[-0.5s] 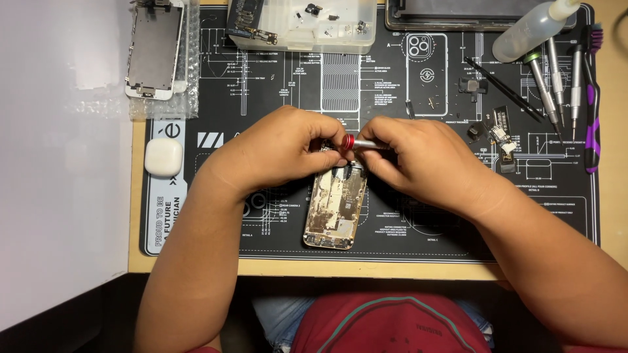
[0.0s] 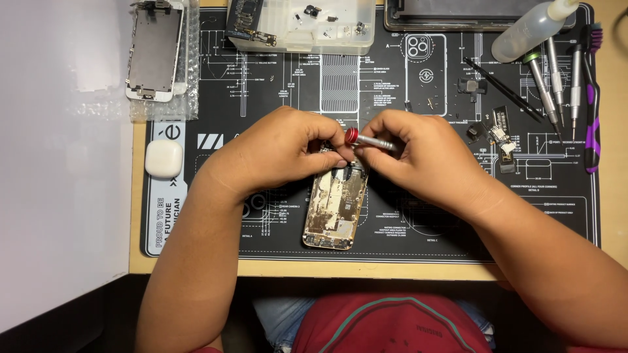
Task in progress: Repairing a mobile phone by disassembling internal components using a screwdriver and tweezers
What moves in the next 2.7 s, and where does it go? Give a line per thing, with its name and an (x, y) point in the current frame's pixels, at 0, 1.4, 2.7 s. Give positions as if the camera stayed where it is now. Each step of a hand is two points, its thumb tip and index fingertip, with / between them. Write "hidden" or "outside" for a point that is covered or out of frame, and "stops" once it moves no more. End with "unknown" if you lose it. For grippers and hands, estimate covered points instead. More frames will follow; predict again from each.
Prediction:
silver screwdriver with red cap: (373, 141) (384, 131) (387, 127)
left hand: (340, 162)/(346, 159) (344, 161)/(353, 158) (346, 159)/(339, 149)
right hand: (364, 155)/(365, 145) (362, 149)/(366, 152) (365, 139)/(367, 147)

